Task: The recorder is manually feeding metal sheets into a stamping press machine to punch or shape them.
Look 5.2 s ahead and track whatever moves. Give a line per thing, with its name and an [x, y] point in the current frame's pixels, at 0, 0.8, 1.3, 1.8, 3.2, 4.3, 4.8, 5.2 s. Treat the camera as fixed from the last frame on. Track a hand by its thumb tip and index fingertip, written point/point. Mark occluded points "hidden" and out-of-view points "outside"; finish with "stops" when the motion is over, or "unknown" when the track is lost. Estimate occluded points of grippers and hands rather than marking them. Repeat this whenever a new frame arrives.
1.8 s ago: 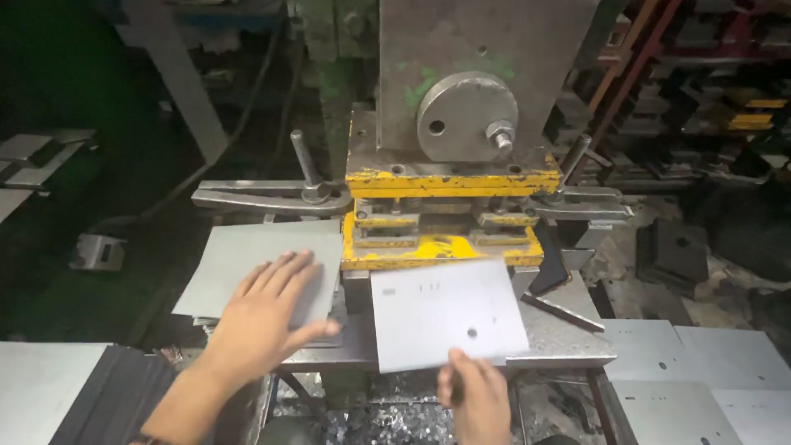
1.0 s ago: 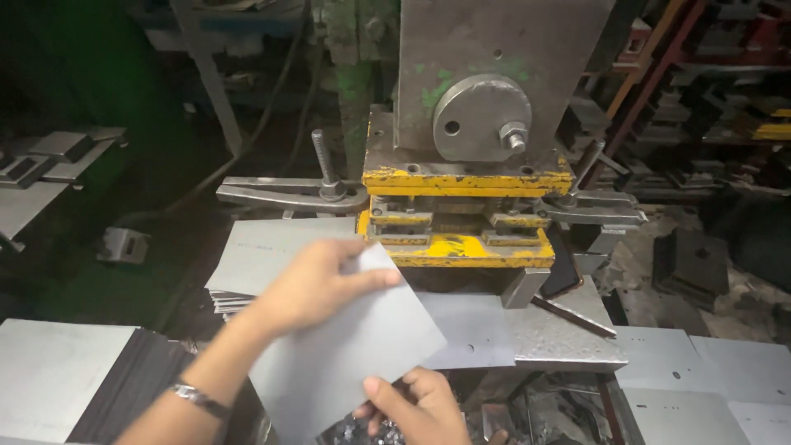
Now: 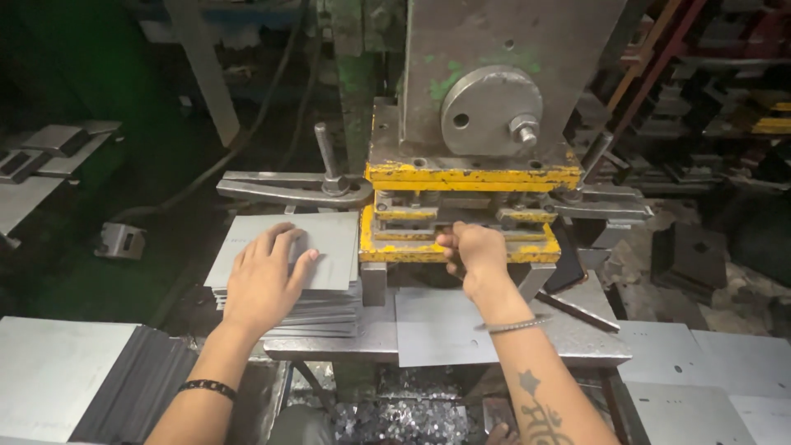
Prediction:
gray metal sheet: [435, 231] [440, 230] [440, 226] [453, 324] [434, 328] stops
gray metal sheet: [300, 247] [300, 247] [290, 255] [306, 246] [456, 239] [446, 228] stops
gray metal sheet: hidden hidden hidden [309, 231] [309, 231] [309, 231] [309, 231] [297, 243]
left hand: [312, 255]/[296, 232] [317, 266]/[298, 233] [276, 314]/[290, 260] [278, 252]/[268, 249] [326, 256]/[305, 232] [326, 256]/[304, 233] [241, 256]/[194, 228] [205, 262]/[208, 274]
right hand: [457, 226]/[448, 230] [456, 227]/[450, 229] [457, 220]/[454, 223] [464, 356]/[458, 370] [451, 241]/[438, 246] [454, 226]/[451, 228] [454, 225]/[447, 228] [454, 226]/[445, 231]

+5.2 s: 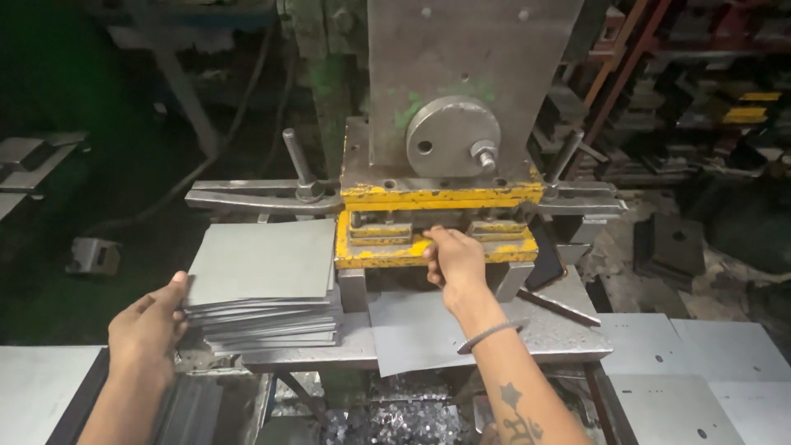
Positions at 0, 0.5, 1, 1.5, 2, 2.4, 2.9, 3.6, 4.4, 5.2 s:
gray metal sheet: [423, 234] [425, 238] [423, 230] [417, 232] [434, 324] [421, 337] [421, 337] [421, 337] [421, 337] hidden
gray metal sheet: [262, 262] [259, 268] [251, 272] [246, 274] [208, 280] [386, 285] [418, 233] [420, 233] [435, 237] [425, 331]
gray metal sheet: hidden hidden hidden hidden [248, 280] [248, 280] [248, 280] [248, 280] [250, 278] [286, 284]
left hand: [181, 278]/[186, 290] [185, 276]/[184, 303] [169, 301]/[184, 329] [174, 302]/[184, 321] [124, 303]/[142, 320] [300, 306]/[322, 316] [357, 298]/[377, 304] [114, 314]/[178, 313] [163, 318]/[177, 328] [190, 316]/[205, 320]
right hand: [435, 229]/[427, 234] [435, 236]/[433, 239] [434, 228]/[429, 228] [433, 219]/[433, 225] [449, 359]/[443, 371] [425, 364]/[414, 361] [424, 229]/[422, 233] [428, 229]/[427, 235] [443, 235]/[440, 242] [430, 373]/[421, 379]

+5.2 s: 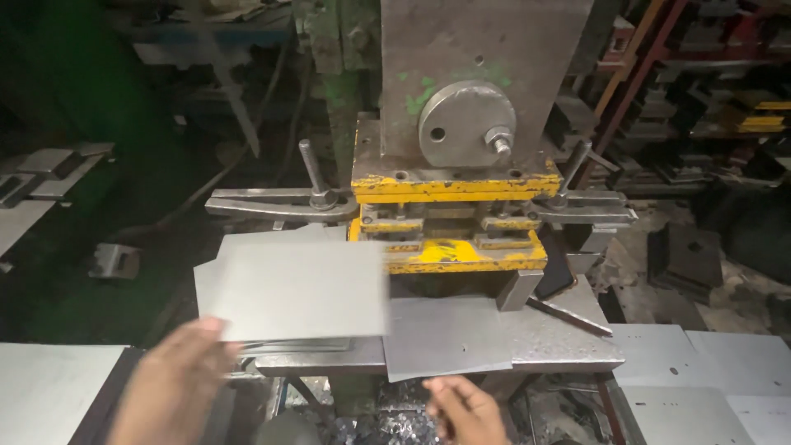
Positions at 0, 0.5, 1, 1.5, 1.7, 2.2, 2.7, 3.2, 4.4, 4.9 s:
gray metal sheet: [300, 289] [441, 256] [433, 234] [433, 235] [432, 234] [434, 232] [462, 335] [428, 344] stops
gray metal sheet: [253, 239] [253, 239] [253, 239] [253, 239] [253, 239] [271, 277] [333, 299] [450, 251] [436, 235] [450, 273]
left hand: [208, 319]/[222, 323] [411, 285]/[416, 281] [367, 322]/[380, 323] [269, 346]/[285, 344] [182, 343]/[237, 331] [213, 329]/[228, 330] [248, 338]/[261, 336] [379, 263]/[397, 269] [204, 284]/[212, 295] [194, 285]/[201, 293]
right hand: [441, 381]/[432, 387] [471, 279]/[464, 283] [437, 234]/[432, 235] [446, 229]/[442, 232] [444, 229]/[439, 232] [448, 224]/[447, 226] [468, 376]/[464, 383] [451, 265]/[440, 275] [444, 232]/[439, 242] [456, 311]/[457, 322]

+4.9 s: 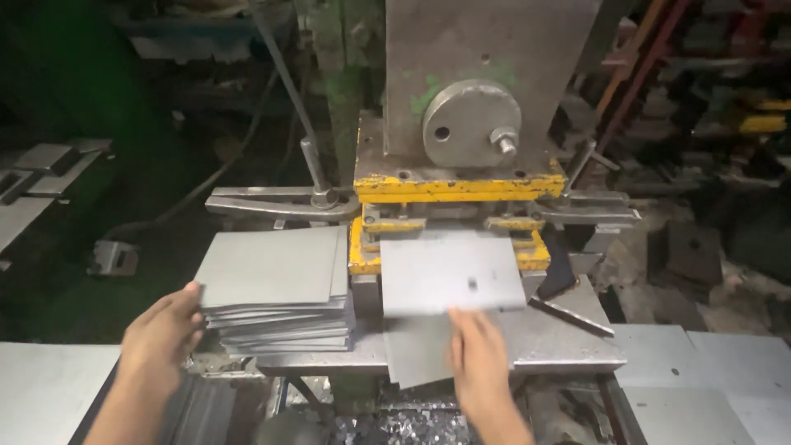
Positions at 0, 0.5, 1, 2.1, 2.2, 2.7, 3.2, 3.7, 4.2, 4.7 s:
gray metal sheet: [451, 274] [444, 340] [444, 340] [444, 340] [444, 340] [444, 340] [444, 340] hidden hidden hidden
gray metal sheet: [267, 268] [318, 249] [417, 291] [437, 236] [434, 238] [444, 234] [456, 257] [491, 335] [436, 347] [436, 347]
gray metal sheet: hidden [262, 260] [262, 260] [262, 260] [262, 260] [284, 258] [256, 271] [400, 306] [456, 245] [437, 239]
left hand: [194, 284]/[201, 292] [274, 308]/[282, 311] [344, 342]/[359, 330] [346, 292]/[363, 293] [338, 283]/[354, 284] [227, 278]/[212, 285] [173, 288]/[181, 297] [299, 330]/[311, 325] [386, 277]/[396, 273] [286, 263]/[295, 260]
right hand: [456, 312]/[456, 323] [435, 360]/[425, 365] [434, 361]/[423, 339] [444, 232]/[444, 236] [446, 234]/[445, 236] [447, 231]/[446, 236] [460, 275]/[461, 287] [452, 360]/[447, 377] [449, 248]/[449, 254] [444, 234]/[442, 237]

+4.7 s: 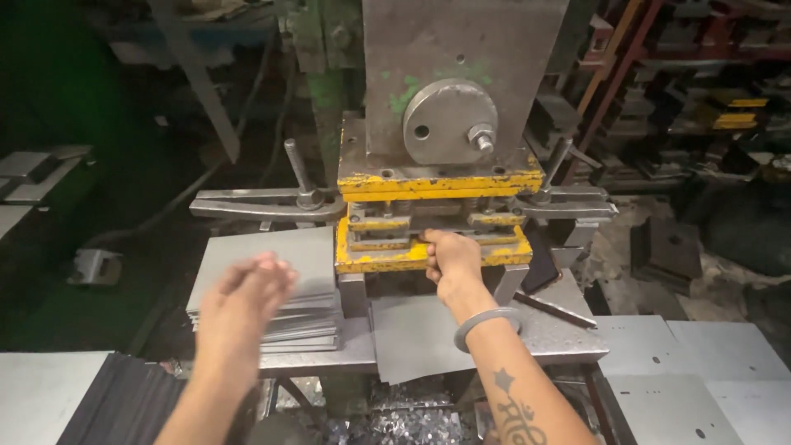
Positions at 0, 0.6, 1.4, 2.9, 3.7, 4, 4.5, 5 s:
gray metal sheet: [420, 236] [422, 234] [441, 289] [419, 344] [419, 344] hidden hidden hidden
gray metal sheet: [266, 256] [265, 265] [189, 287] [424, 234] [443, 280] [451, 339] [426, 337] [426, 337]
gray metal sheet: hidden hidden [292, 263] [263, 267] [182, 296] [343, 289] [424, 237] [425, 233]
left hand: [270, 265]/[279, 261] [188, 289]/[194, 298] [89, 325]/[108, 330] [190, 280]/[162, 278] [80, 335]/[91, 342] [246, 326]/[264, 323] [367, 279]/[382, 279] [255, 358]/[270, 354]
right hand: [429, 233]/[428, 235] [431, 231]/[426, 234] [450, 336]/[450, 347] [434, 233]/[432, 237] [457, 317]/[459, 331] [453, 371]/[447, 389] [433, 239]/[431, 244] [440, 229]/[434, 235]

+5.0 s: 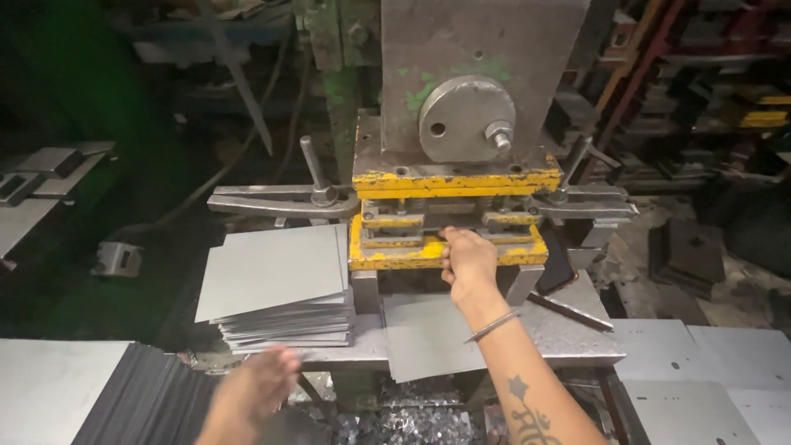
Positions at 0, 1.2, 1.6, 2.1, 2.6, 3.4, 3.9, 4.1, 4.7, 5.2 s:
gray metal sheet: [434, 232] [458, 328] [427, 337] [427, 337] [427, 337] [427, 337] [427, 337] [427, 337] hidden hidden
gray metal sheet: [272, 273] [287, 283] [448, 270] [431, 235] [435, 233] [450, 235] [435, 225] [452, 264] [429, 339] [429, 339]
gray metal sheet: hidden hidden [275, 264] [275, 264] [280, 263] [263, 276] [219, 290] [227, 290] [453, 258] [429, 237]
left hand: [264, 353]/[279, 350] [195, 326]/[213, 324] [374, 292]/[391, 295] [314, 276]/[329, 275] [218, 293]/[210, 295] [193, 309]/[214, 332] [123, 338]/[148, 344] [130, 333]/[154, 330] [382, 280]/[401, 283] [306, 349]/[319, 349]
right hand: [449, 228]/[443, 235] [466, 372]/[456, 379] [454, 309]/[445, 312] [443, 232]/[440, 237] [448, 231]/[442, 236] [446, 247]/[448, 249] [449, 225]/[444, 229] [463, 293]/[452, 304] [462, 297]/[447, 297] [439, 232]/[436, 237]

